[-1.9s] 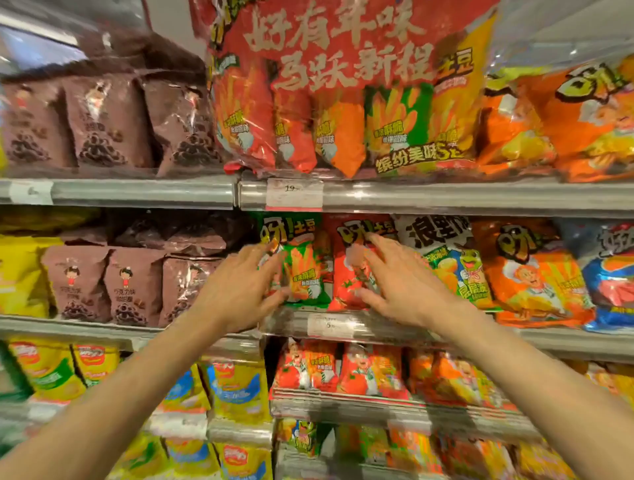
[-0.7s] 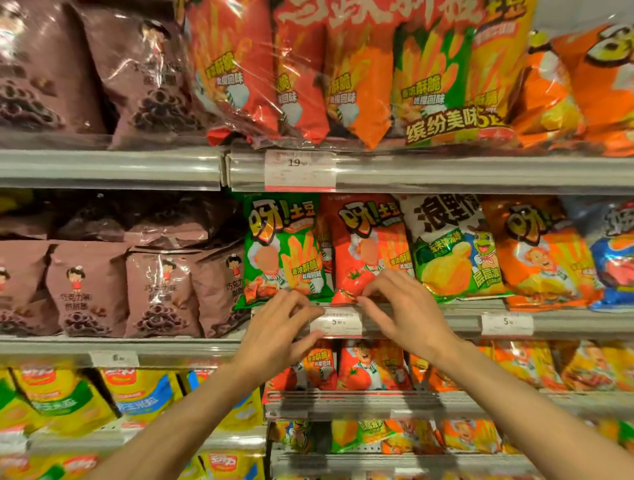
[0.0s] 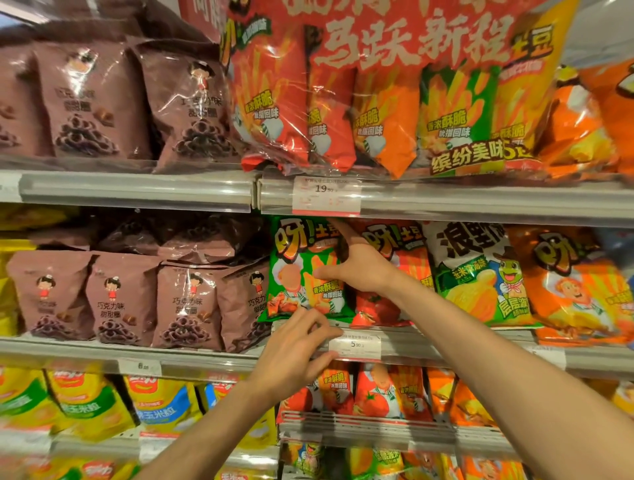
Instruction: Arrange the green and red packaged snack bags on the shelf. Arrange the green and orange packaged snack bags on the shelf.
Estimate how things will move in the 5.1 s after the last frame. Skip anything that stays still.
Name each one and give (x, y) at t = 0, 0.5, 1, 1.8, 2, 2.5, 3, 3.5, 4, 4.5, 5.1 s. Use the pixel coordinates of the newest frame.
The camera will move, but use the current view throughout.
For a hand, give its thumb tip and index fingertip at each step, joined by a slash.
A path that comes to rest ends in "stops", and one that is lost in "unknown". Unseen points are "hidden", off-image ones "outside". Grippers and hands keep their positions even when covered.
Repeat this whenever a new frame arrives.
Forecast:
left hand: (340, 355)/(340, 333) (338, 354)/(339, 331) (351, 353)/(346, 333) (349, 353)/(347, 332) (348, 353)/(346, 330) (347, 353)/(345, 331) (346, 402)/(343, 370) (414, 467)/(398, 428) (531, 398)/(514, 369) (533, 365)/(520, 345) (531, 363)/(522, 344)
right hand: (316, 271)/(327, 217) (317, 269)/(328, 218) (404, 274)/(420, 248) (386, 272)/(411, 233) (395, 275)/(414, 243) (396, 271)/(424, 245) (402, 447)/(423, 397) outside/(510, 461) outside/(630, 393) (573, 358)/(568, 350) (507, 295)/(496, 244)

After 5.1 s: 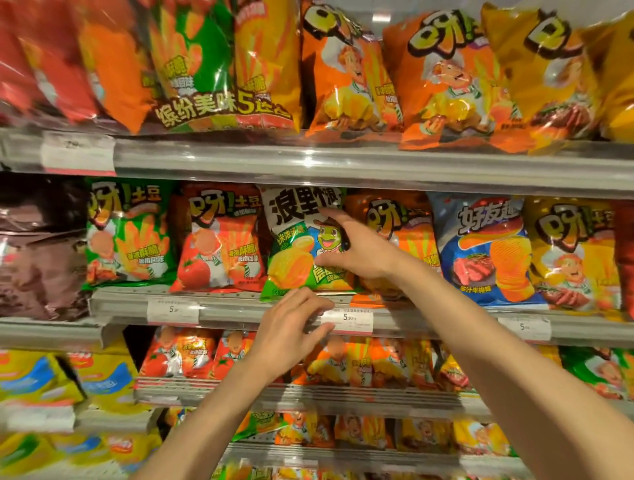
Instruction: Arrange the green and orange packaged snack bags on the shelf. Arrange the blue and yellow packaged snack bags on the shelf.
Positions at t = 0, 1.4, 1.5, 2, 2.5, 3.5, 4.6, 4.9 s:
left hand: (333, 324)/(331, 307) (347, 328)/(340, 309) (347, 327)/(340, 308) (345, 326)/(340, 307) (346, 327)/(340, 307) (341, 334)/(338, 313) (503, 379)/(480, 347) (521, 345)/(508, 324)
right hand: (315, 259)/(322, 210) (421, 265)/(429, 239) (413, 261)/(426, 230) (401, 244)/(419, 207) (402, 241)/(428, 198) (384, 342)/(406, 294) (583, 379)/(574, 363) (572, 344)/(574, 332)

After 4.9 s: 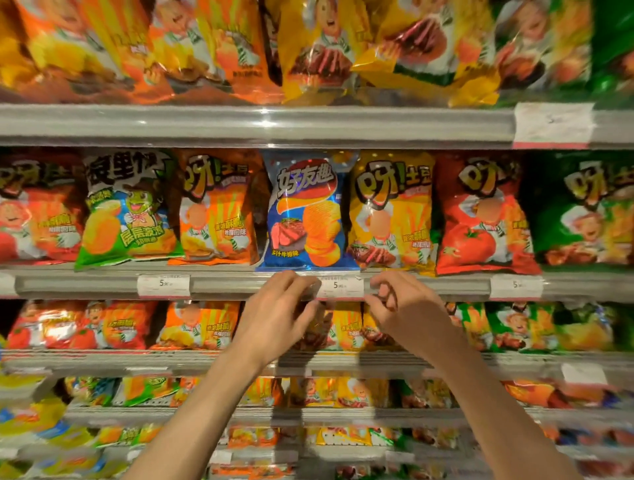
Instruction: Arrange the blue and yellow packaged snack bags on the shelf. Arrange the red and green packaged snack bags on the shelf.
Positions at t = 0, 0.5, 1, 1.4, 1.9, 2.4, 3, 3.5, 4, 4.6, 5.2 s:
left hand: (315, 301)/(313, 283) (317, 296)/(316, 277) (317, 294)/(318, 275) (315, 295)/(317, 275) (313, 296)/(315, 275) (325, 294)/(321, 280) (330, 294)/(328, 276) (327, 294)/(326, 276) (325, 327)/(327, 296) (395, 372)/(381, 348) (505, 315)/(489, 289)
right hand: (368, 299)/(373, 287) (357, 289)/(355, 278) (307, 235)/(317, 176) (302, 238)/(318, 166) (301, 240)/(315, 171) (402, 225)/(407, 204) (388, 236)/(422, 177) (383, 235)/(423, 187) (374, 339)/(390, 299) (485, 396)/(485, 374) (583, 317)/(572, 306)

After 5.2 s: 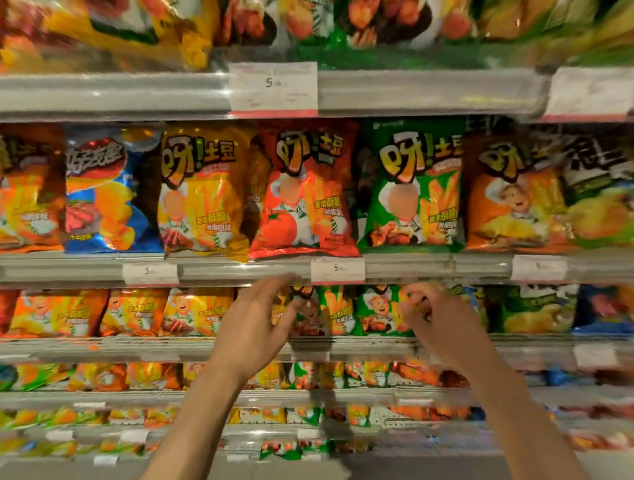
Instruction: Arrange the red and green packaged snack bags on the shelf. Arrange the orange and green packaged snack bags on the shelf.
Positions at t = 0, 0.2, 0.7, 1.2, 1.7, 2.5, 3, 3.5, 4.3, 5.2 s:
left hand: (299, 301)/(295, 274) (310, 287)/(309, 264) (310, 285)/(311, 262) (311, 285)/(313, 259) (310, 283)/(313, 255) (311, 285)/(311, 261) (329, 283)/(325, 259) (327, 282)/(324, 259) (332, 346)/(327, 310) (535, 333)/(515, 305)
right hand: (400, 301)/(401, 290) (376, 282)/(376, 275) (362, 268)/(366, 252) (304, 210)/(322, 151) (300, 183)/(349, 151) (322, 203)/(354, 165) (419, 208)/(451, 164) (390, 205)/(452, 148) (401, 365)/(419, 327) (621, 339)/(608, 320)

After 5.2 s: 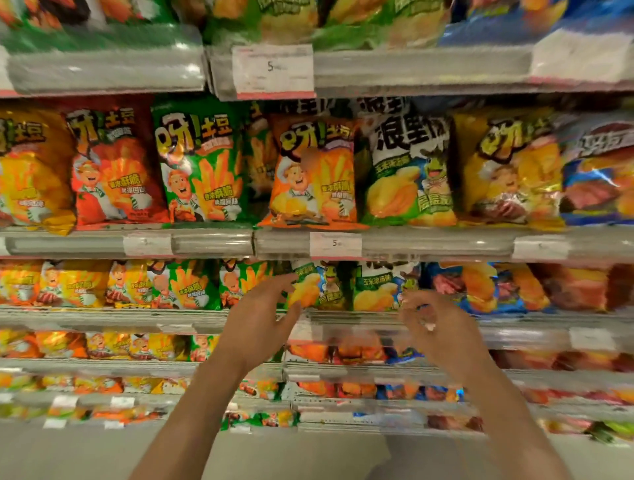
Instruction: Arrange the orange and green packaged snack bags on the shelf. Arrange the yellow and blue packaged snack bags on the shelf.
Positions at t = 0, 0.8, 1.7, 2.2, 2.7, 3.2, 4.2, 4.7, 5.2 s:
left hand: (301, 302)/(298, 277) (313, 256)/(313, 237) (313, 259)/(317, 232) (312, 256)/(316, 229) (325, 253)/(324, 231) (326, 254)/(325, 231) (373, 341)/(367, 304) (494, 315)/(479, 281) (521, 260)/(526, 234)
right hand: (402, 312)/(405, 295) (355, 256)/(356, 239) (313, 203)/(337, 139) (322, 193)/(348, 139) (413, 178)/(451, 151) (406, 161)/(417, 160) (427, 360)/(442, 329) (580, 317)/(570, 304) (579, 257)/(569, 238)

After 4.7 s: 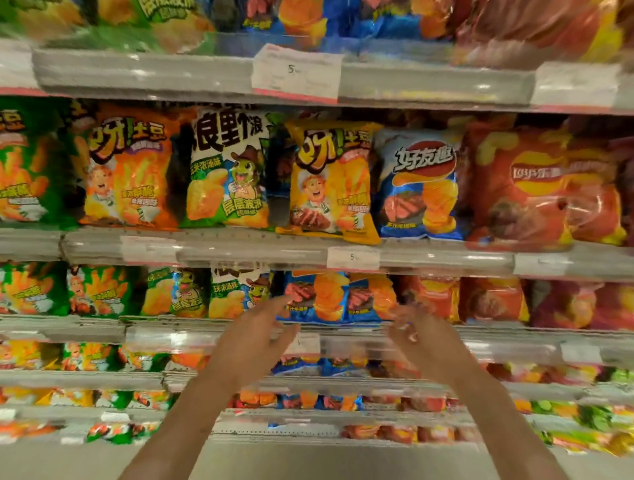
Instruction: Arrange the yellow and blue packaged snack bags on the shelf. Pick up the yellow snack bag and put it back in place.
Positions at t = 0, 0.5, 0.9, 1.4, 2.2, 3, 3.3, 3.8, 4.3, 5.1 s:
left hand: (297, 324)/(295, 290) (330, 270)/(336, 244) (328, 269)/(331, 246) (331, 266)/(334, 245) (339, 269)/(339, 247) (348, 268)/(344, 246) (347, 267)/(343, 245) (339, 276)/(338, 248) (316, 333)/(303, 298) (324, 245)/(318, 208)
right hand: (387, 327)/(388, 314) (376, 268)/(371, 249) (376, 260)/(377, 245) (340, 208)/(355, 134) (407, 189)/(418, 161) (421, 218)/(449, 158) (420, 219)/(446, 160) (402, 274)/(436, 238) (389, 355)/(406, 318) (431, 259)/(436, 242)

